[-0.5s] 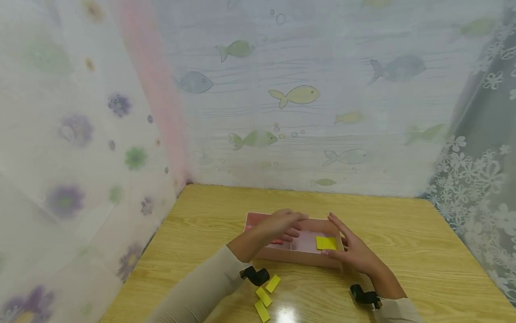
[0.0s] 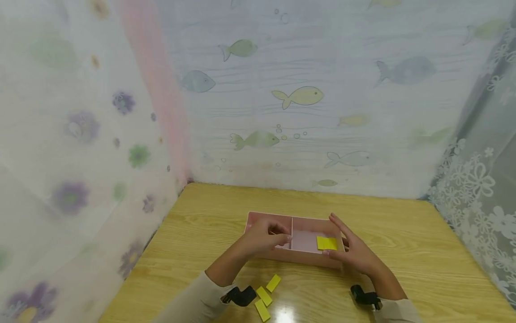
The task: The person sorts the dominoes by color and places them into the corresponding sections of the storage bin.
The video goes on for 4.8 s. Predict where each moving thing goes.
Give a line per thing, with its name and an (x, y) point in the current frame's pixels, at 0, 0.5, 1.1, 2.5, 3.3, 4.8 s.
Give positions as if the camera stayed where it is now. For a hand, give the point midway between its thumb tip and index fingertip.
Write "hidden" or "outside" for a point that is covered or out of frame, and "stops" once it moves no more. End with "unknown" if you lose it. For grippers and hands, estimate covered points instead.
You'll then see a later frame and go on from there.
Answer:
yellow domino: (273, 284) (273, 284) (274, 282) (275, 280) (284, 272) (301, 246)
left hand: (289, 237) (276, 262) (272, 278) (276, 279) (285, 269) (301, 244)

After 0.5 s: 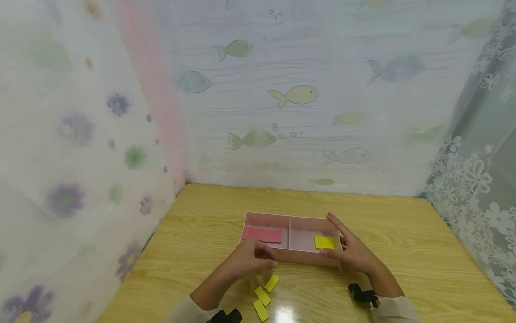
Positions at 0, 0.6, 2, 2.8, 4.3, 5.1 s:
yellow domino: (272, 283) (273, 282) (274, 280) (282, 272) (299, 246) (301, 232)
left hand: (274, 262) (271, 278) (275, 279) (283, 268) (299, 243) (300, 229)

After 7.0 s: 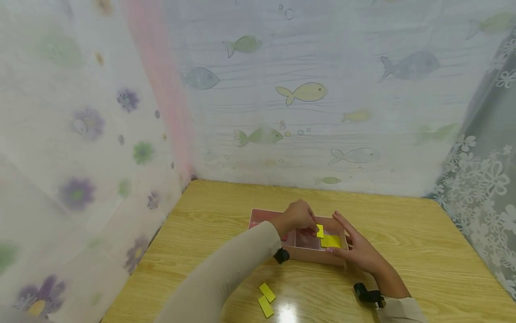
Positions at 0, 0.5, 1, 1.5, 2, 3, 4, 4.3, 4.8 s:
yellow domino: (320, 231) (320, 236) stops
left hand: (316, 229) (314, 234) (316, 226) (322, 212) (320, 215) (317, 216) (320, 219) (317, 215) (313, 218)

